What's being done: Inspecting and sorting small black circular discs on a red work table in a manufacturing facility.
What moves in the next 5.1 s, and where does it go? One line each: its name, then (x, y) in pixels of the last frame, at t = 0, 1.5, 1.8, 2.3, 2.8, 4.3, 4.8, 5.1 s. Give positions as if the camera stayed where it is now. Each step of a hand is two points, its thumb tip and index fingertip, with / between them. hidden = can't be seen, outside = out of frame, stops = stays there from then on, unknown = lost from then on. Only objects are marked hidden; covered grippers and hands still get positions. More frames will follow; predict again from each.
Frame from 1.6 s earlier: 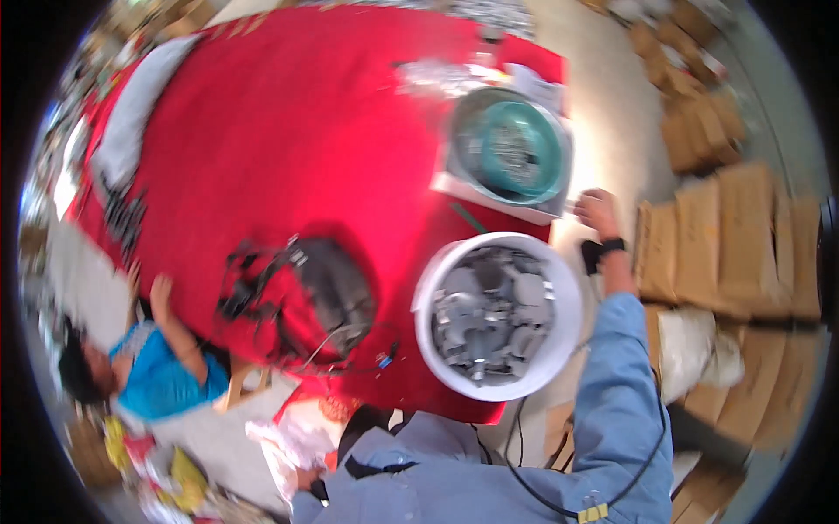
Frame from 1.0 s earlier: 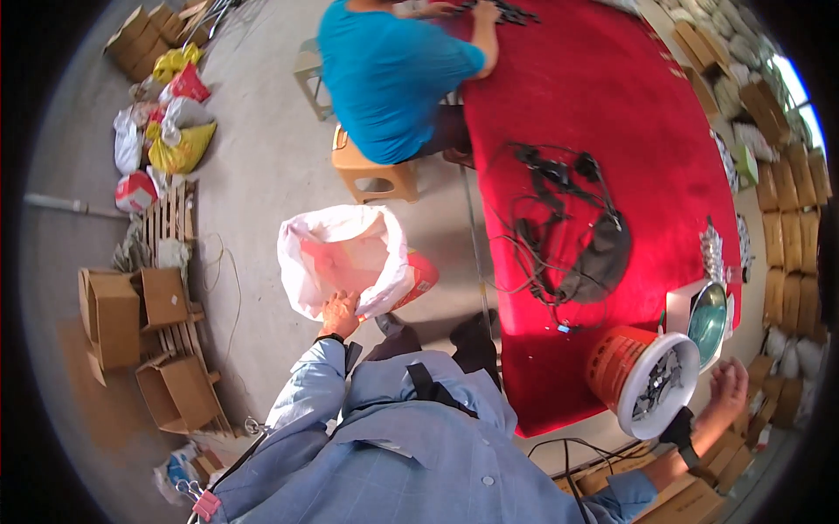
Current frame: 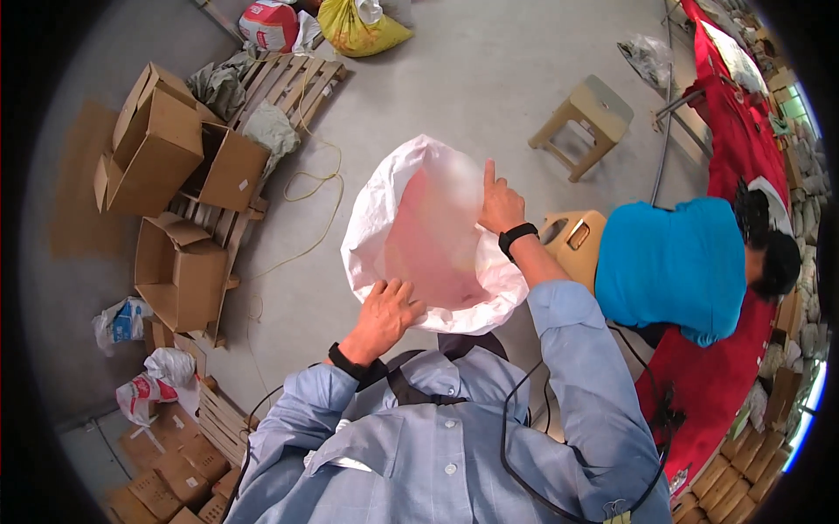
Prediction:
red and white woven sack: (433, 238) outside outside outside outside outside outside (500, 9)

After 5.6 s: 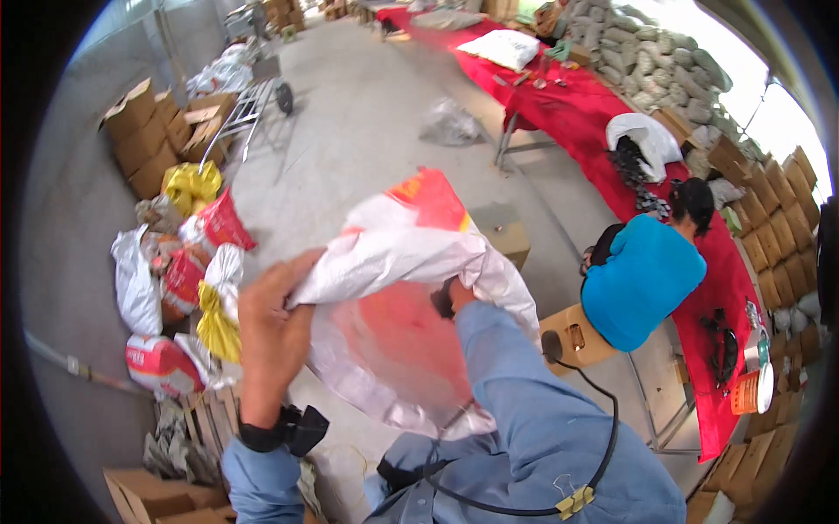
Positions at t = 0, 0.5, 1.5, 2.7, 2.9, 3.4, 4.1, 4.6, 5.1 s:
red and white woven sack: (409, 301) (448, 259) (346, 163) (351, 211) (349, 214) (342, 234) (376, 256) (381, 253) (387, 255)
left hand: (305, 293)/(317, 251) (350, 218)/(367, 188) (247, 181)/(266, 177) (340, 145)/(347, 151) (317, 138)/(325, 145) (301, 170)/(305, 170) (318, 200)/(324, 194) (329, 185)/(329, 183) (325, 183)/(324, 183)
right hand: (406, 260)/(412, 241) (422, 245)/(427, 224) (457, 270)/(446, 260) (435, 304)/(450, 317) (418, 285)/(429, 293) (416, 286)/(421, 292) (461, 312)/(465, 315) (456, 283)/(458, 283) (476, 293)/(484, 292)

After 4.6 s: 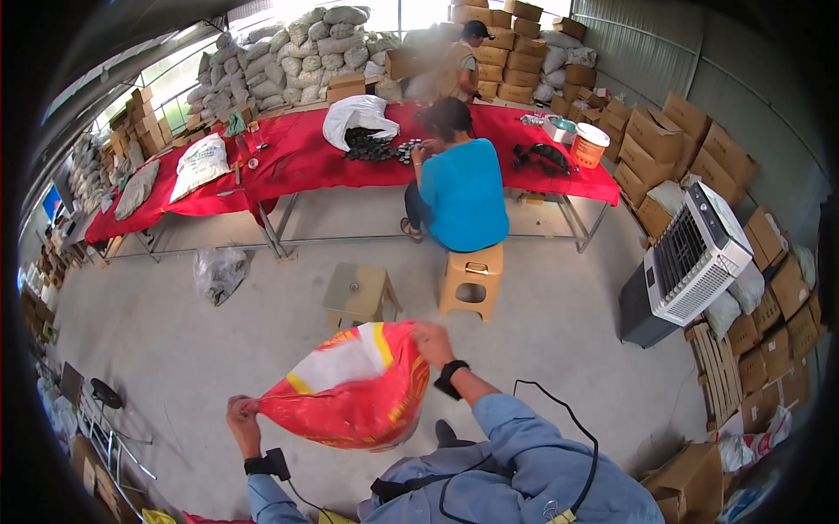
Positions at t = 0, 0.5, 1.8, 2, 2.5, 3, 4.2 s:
red and white woven sack: (354, 389) (357, 385) (333, 384) (318, 395) (272, 391) (219, 322) (285, 205)
left hand: (253, 409)/(251, 407) (247, 412)/(247, 412) (235, 421)/(235, 418) (227, 426)/(224, 421) (268, 377)/(236, 353) (171, 337)/(171, 328) (228, 231)/(225, 231)
right hand: (413, 335)/(412, 333) (427, 322)/(427, 316) (433, 305)/(430, 304) (406, 310)/(408, 312) (271, 349)/(275, 342) (339, 265)/(350, 249) (264, 238)/(261, 230)

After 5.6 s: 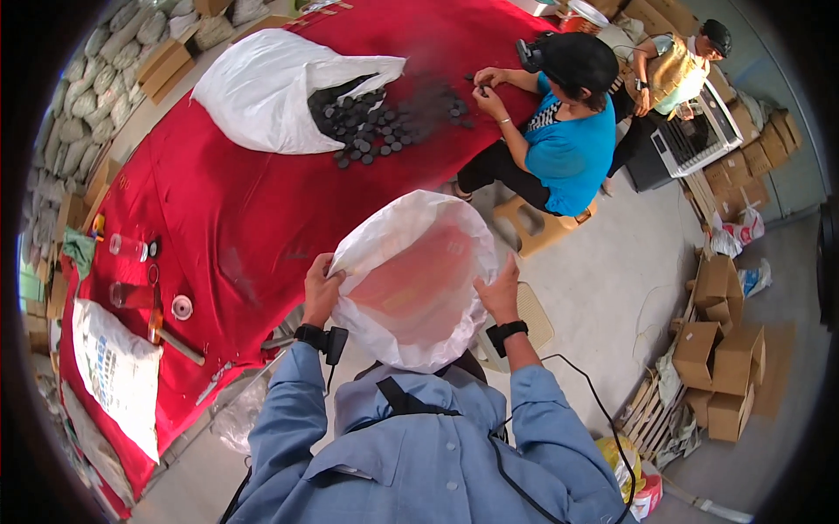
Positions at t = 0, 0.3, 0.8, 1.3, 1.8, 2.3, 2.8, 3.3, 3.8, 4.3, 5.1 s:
red and white woven sack: (412, 279) (434, 248) (482, 207) (488, 208) (494, 221) (488, 218) (492, 234) (478, 258) (469, 231) (475, 187) (462, 182)
left hand: (341, 273)/(339, 258) (354, 250)/(352, 237) (393, 223)/(385, 211) (442, 210)/(429, 191) (425, 183)/(427, 171) (425, 178)/(421, 173) (420, 201)/(426, 176) (423, 251)/(422, 234) (407, 247)/(404, 222) (380, 243)/(384, 231) (396, 246)/(374, 240)
right hand: (475, 279)/(510, 251) (485, 277)/(505, 254) (524, 258)/(537, 234) (533, 239)/(542, 208) (546, 274)/(558, 248) (500, 304)/(517, 300) (537, 332)/(546, 315) (524, 321)/(537, 316) (507, 295)/(516, 291) (489, 242)/(499, 234) (473, 209)/(474, 192)

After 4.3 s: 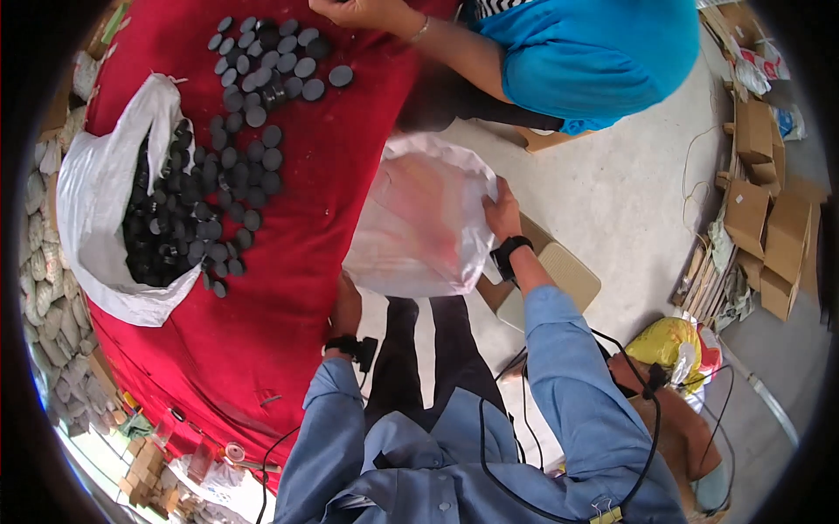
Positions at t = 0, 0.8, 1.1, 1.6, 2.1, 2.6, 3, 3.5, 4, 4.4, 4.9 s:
red and white woven sack: (419, 216) (393, 200) (410, 207) (399, 227) stops
olive-beige plastic stool: (553, 279) (553, 279) (553, 279) (529, 269) (505, 290) (480, 311) (498, 311) (491, 317) hidden hidden hidden
left hand: (343, 281)/(338, 264) (364, 259)/(338, 255) (377, 258)/(361, 252) (372, 262)/(360, 245) (373, 267)/(360, 260) (418, 300)/(408, 293) (385, 267)/(375, 258) (395, 284)/(382, 276) (397, 309)/(395, 279) (328, 338)/(325, 320) (263, 302)/(261, 297)
right hand: (484, 198)/(494, 176) (440, 163)/(430, 136) (486, 212)/(488, 188) (522, 309)/(513, 280) (492, 340)/(479, 329) (473, 277)/(480, 262) (509, 278)/(515, 280) (470, 292)/(473, 290) (449, 261)/(457, 261) (437, 252)/(437, 246) (394, 239)/(390, 229)

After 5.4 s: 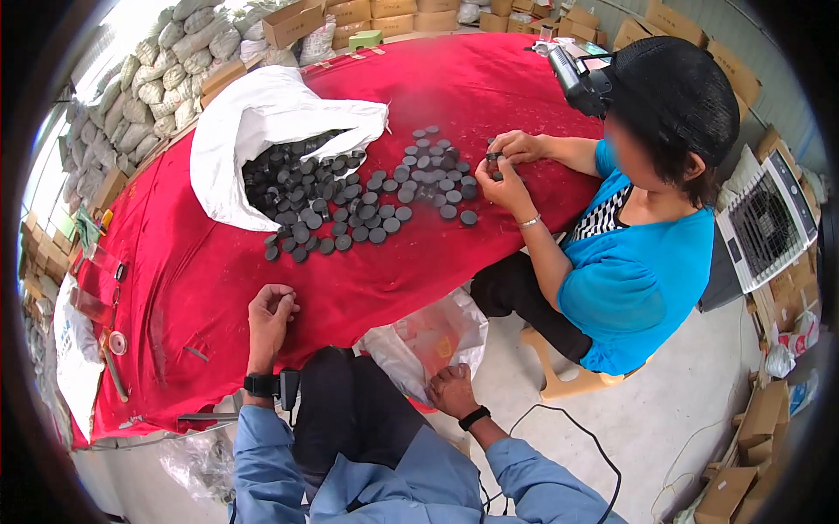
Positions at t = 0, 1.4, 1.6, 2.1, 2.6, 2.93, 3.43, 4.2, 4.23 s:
red and white woven sack: (427, 345) (268, 328) stops
small black disc: hidden (404, 226) (411, 234) (343, 269) (340, 270) (342, 274) (349, 275) (342, 271) (341, 271)
left hand: (289, 295)/(290, 292) (285, 236)/(288, 237) (301, 243)/(302, 244) (335, 275)/(343, 261) (338, 286)/(335, 263) (335, 286)/(336, 260) (341, 287)/(346, 268) (336, 284)/(330, 260) (336, 284)/(331, 260)
right hand: (429, 390)/(435, 382) (405, 245)/(407, 219) (407, 245)/(409, 219) (349, 284)/(348, 235) (345, 283)/(348, 257) (345, 288)/(348, 263) (352, 290)/(348, 265) stops

